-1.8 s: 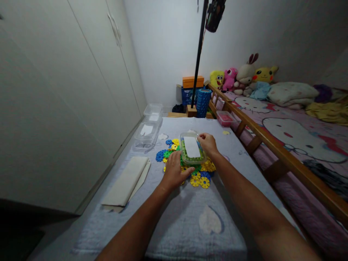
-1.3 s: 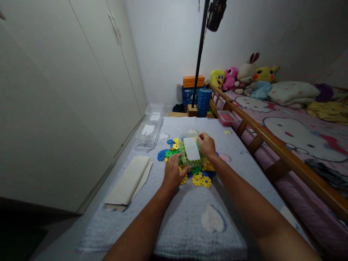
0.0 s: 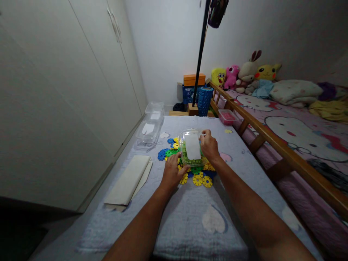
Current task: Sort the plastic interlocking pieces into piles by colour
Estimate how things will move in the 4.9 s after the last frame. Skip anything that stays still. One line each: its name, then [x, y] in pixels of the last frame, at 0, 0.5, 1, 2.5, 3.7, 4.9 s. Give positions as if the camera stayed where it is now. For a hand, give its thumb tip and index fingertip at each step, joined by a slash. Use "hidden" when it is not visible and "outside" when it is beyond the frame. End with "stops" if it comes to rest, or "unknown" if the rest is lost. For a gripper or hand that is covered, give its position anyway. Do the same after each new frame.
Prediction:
clear plastic tub for light green pieces: [192, 150] [192, 150] [190, 150] [191, 152] [179, 141] [193, 143]
clear lid with white label: [192, 146] [192, 147] [190, 146] [195, 144] [219, 147] [209, 142]
light green interlocking pieces: [191, 158] [191, 158] [191, 157] [189, 156] [185, 143] [186, 148]
left hand: [187, 165]/[184, 154] [187, 165]/[180, 150] [186, 164]/[179, 149] [187, 164]/[179, 149] [174, 145]/[171, 149] [189, 151]/[183, 159]
right hand: [202, 136]/[201, 133] [202, 138]/[199, 134] [198, 144]/[198, 141] [203, 143]/[207, 143] [227, 148]/[229, 147] [216, 147]/[218, 148]

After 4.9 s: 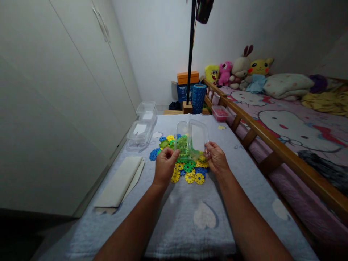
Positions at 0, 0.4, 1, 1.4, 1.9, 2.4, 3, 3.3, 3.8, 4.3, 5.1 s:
clear plastic tub for light green pieces: [183, 141] [187, 147] [186, 148] [184, 147] [180, 145] [180, 145] [180, 145] [180, 145] [176, 136] [135, 125] [135, 127]
clear lid with white label: [199, 139] [194, 141] [186, 145] [185, 144] [180, 142] [180, 142] [180, 142] [180, 143] [176, 134] [135, 122] [135, 123]
left hand: [179, 150]/[174, 158] [179, 152]/[178, 161] [181, 156]/[173, 162] [178, 156]/[171, 161] [173, 154]/[167, 159] [174, 154]/[167, 160] [174, 155]/[167, 160] [174, 154]/[167, 160] [169, 149]/[163, 154] [127, 128]/[122, 130] [131, 130]/[134, 136]

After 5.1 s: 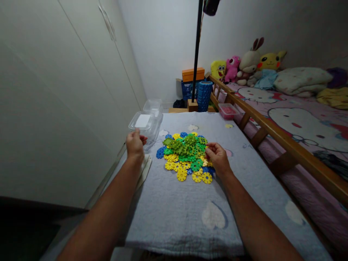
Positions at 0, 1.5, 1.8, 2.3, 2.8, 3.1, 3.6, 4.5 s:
light green interlocking pieces: [184, 146] [190, 150] [188, 152] [188, 152] [191, 152] [192, 152] [194, 151] [196, 153]
pile of yellow, blue and green pieces: [189, 162] [193, 168] [193, 171] [193, 172] [194, 170] stops
left hand: [139, 128]/[141, 134] [181, 148]/[179, 142] [180, 146]/[176, 141] [180, 146]/[176, 140] [179, 146]/[176, 140] [185, 147]/[184, 141] [189, 150]/[186, 143] [190, 150]/[188, 143]
right hand: [205, 149]/[206, 146] [200, 147]/[199, 140] [195, 147]/[191, 145] [189, 147]/[185, 140] [203, 136]/[199, 136] [208, 137]/[206, 137] [218, 130]/[216, 129] [226, 122]/[224, 120]

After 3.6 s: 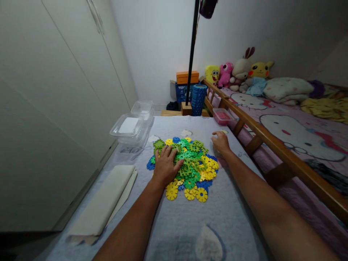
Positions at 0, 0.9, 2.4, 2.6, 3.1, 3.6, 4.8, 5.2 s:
light green interlocking pieces: [188, 161] [171, 182] stops
clear plastic tub for red pieces: [222, 117] [222, 117] [217, 146] [217, 148] [210, 151] [197, 151] [201, 159] [205, 156]
plain clear plastic lid: [223, 114] [222, 114] [214, 144] [213, 147] [206, 151] [191, 151] [179, 158] [180, 163]
red interlocking pieces: [222, 117] [222, 119] [217, 147] [217, 148] [210, 150] [198, 150] [196, 156] [197, 157]
left hand: [182, 160]/[178, 151] [183, 160]/[180, 151] [191, 169]/[189, 158] [191, 169]/[189, 158] [191, 169]/[189, 158] [190, 166]/[190, 152] [186, 165]/[193, 156] [184, 165]/[188, 161]
right hand: [213, 137]/[210, 135] [221, 128]/[218, 125] [210, 151]/[221, 142] [212, 151]/[221, 143] [205, 158]/[212, 145] [196, 165]/[194, 152] [203, 165]/[199, 155] [202, 163]/[205, 150]

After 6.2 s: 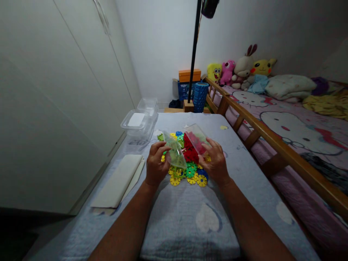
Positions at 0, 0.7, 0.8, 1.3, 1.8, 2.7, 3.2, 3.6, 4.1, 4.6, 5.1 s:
clear plastic tub for red pieces: [197, 140] [210, 130] [206, 132] [188, 146] [182, 148] [184, 144] [187, 139] [186, 139] [185, 138] [188, 120] [169, 121]
plain clear plastic lid: [175, 150] [176, 139] [177, 141] [181, 150] [180, 151] [183, 146] [187, 140] [186, 140] [185, 139] [188, 119] [169, 116]
left hand: [167, 153]/[171, 150] [161, 144]/[159, 145] [164, 144]/[162, 145] [171, 146]/[168, 148] [168, 147]/[167, 151] [178, 154]/[173, 151] [180, 156]/[174, 155] [179, 154]/[173, 156] [178, 154]/[172, 156] [162, 146]/[162, 148] [166, 147]/[166, 146]
right hand: [201, 155]/[200, 146] [218, 146]/[223, 139] [218, 145]/[220, 140] [202, 150]/[200, 149] [198, 154]/[196, 152] [200, 151]/[201, 160] [198, 153]/[201, 160] [197, 155]/[200, 159] [196, 155]/[199, 159] [197, 135]/[202, 137] [175, 122]/[178, 121]

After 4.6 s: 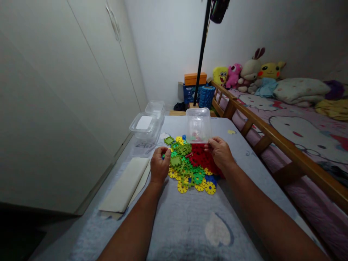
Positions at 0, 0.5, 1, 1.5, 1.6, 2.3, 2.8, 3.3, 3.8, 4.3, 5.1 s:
clear plastic tub for red pieces: [198, 125] [177, 125] [174, 125] [171, 124] [171, 123] stops
plain clear plastic lid: [198, 124] [177, 120] [174, 120] [171, 119] [171, 118] stops
red interlocking pieces: [204, 157] [204, 157] [204, 157] [204, 157] [204, 157] [203, 155] [205, 167] [207, 167] [205, 165] [206, 169] [203, 170]
pile of yellow, blue and green pieces: [197, 178] [197, 178] [197, 178] [197, 178] [197, 178] [197, 178] [199, 182] [201, 184] [201, 184] [201, 187] [201, 189]
left hand: [170, 150]/[170, 152] [173, 151]/[173, 150] [172, 151]/[173, 152] [171, 152]/[172, 152] [171, 152]/[172, 152] [173, 153]/[173, 151] [179, 156]/[176, 150] [186, 165]/[181, 151] [190, 167]/[184, 152] [194, 168]/[188, 151] [192, 165]/[189, 151]
right hand: [206, 140]/[211, 142] [182, 126]/[185, 124] [178, 127]/[182, 122] [176, 126]/[177, 121] [176, 126]/[176, 120] [193, 138]/[193, 136] [190, 147]/[188, 142] [207, 163]/[210, 148] [202, 166]/[204, 150] [200, 166]/[201, 149] [196, 167]/[195, 152]

